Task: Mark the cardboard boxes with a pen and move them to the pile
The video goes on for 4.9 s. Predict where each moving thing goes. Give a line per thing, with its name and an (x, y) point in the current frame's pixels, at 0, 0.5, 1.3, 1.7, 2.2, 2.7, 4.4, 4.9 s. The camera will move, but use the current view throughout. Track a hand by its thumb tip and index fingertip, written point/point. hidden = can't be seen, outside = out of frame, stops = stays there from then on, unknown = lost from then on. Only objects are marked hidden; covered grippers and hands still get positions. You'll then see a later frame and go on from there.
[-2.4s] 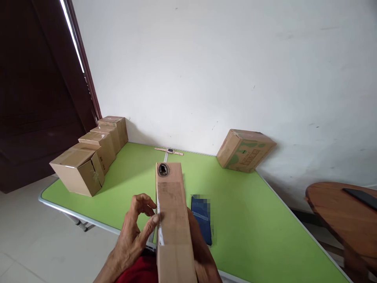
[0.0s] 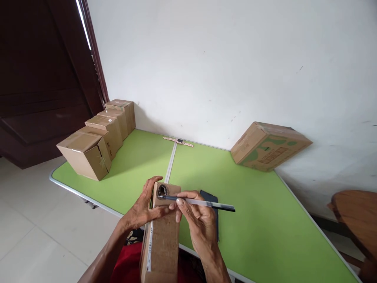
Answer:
narrow taped cardboard box with white label: (161, 234) (165, 231) (166, 223) (162, 225) (163, 232) (167, 241) (157, 231) (154, 225)
black and gray pen: (197, 202) (196, 201) (185, 174) stops
smartphone in clear case: (210, 214) (210, 214) (210, 214) (210, 214) (205, 211) (227, 225) (199, 210) (198, 200)
left hand: (168, 208)/(163, 179) (171, 208)/(164, 180) (165, 203)/(160, 178) (164, 202)/(158, 178) (164, 203)/(160, 179) (174, 211)/(169, 180) (148, 193)/(153, 179) (137, 189)/(146, 175)
right hand: (178, 199)/(176, 199) (178, 200)/(176, 200) (180, 172)/(184, 172) (194, 187)/(202, 187) (196, 212)/(202, 215) (220, 224)/(208, 219) (205, 208)/(206, 217) (187, 236)/(187, 217)

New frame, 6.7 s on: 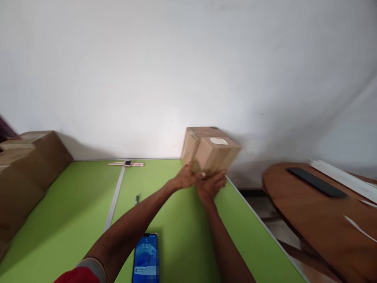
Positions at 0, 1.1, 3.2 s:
narrow taped cardboard box with white label: (215, 156) (202, 178) (202, 178)
cardboard box with torn corner: (16, 203) outside outside
left hand: (210, 174)/(202, 165) outside unknown

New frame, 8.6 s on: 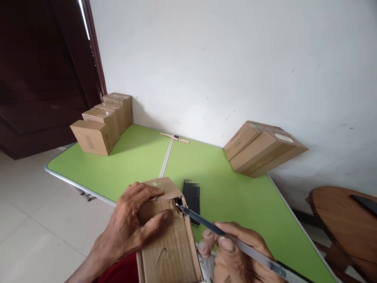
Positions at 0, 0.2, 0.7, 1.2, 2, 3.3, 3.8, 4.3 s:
cardboard box with torn corner: (167, 233) (168, 234) (170, 236) (173, 221) (168, 228) (160, 231) (159, 229) (164, 237)
black and gray pen: (231, 240) (239, 245) (289, 253) (192, 167) (190, 169) stops
left hand: (165, 210)/(166, 196) (166, 211)/(168, 198) (165, 211)/(166, 197) (159, 207)/(158, 190) (159, 208)/(158, 193) (171, 219)/(175, 208) (170, 222)/(173, 208) (159, 209)/(158, 194)
right hand: (220, 232)/(216, 224) (215, 229)/(211, 222) (251, 223)/(242, 222) (187, 168)/(189, 163) (181, 208)/(195, 205) unknown

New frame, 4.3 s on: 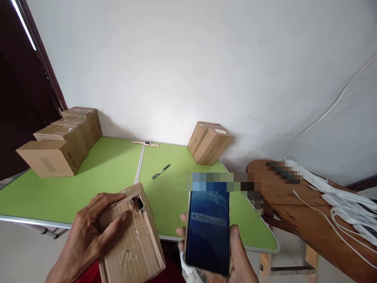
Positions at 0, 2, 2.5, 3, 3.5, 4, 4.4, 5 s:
cardboard box with torn corner: (130, 236) (176, 176) (226, 163) (226, 157) (219, 160) stops
flat cardboard box with printed text: (50, 158) (50, 158) (50, 158) (50, 158) (50, 158) (57, 158) (104, 176) (113, 187)
left hand: (127, 213)/(127, 200) (159, 204)/(150, 168) (219, 177)/(212, 150) (218, 169)/(214, 147) (87, 148)/(67, 137) (43, 160)/(52, 159) (86, 186)/(94, 181) (117, 186)/(106, 158)

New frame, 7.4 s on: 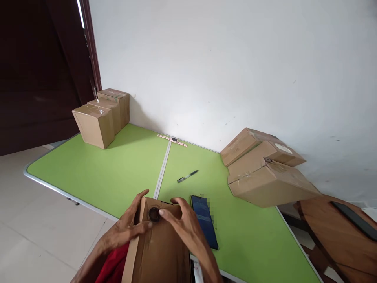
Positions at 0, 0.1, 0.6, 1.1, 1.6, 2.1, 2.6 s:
flat cardboard box with printed text: (158, 242) (156, 238) (159, 239) (163, 251) (163, 249) (163, 246) (161, 243)
black and gray pen: (188, 176) (188, 176) (185, 174) (181, 216) (184, 216) (185, 167) (179, 174)
right hand: (167, 206)/(171, 197) (178, 194)/(178, 186) (183, 172)/(185, 174) (175, 212)/(171, 211) (180, 211)/(177, 213) (181, 163)/(182, 167) (177, 173)/(181, 172)

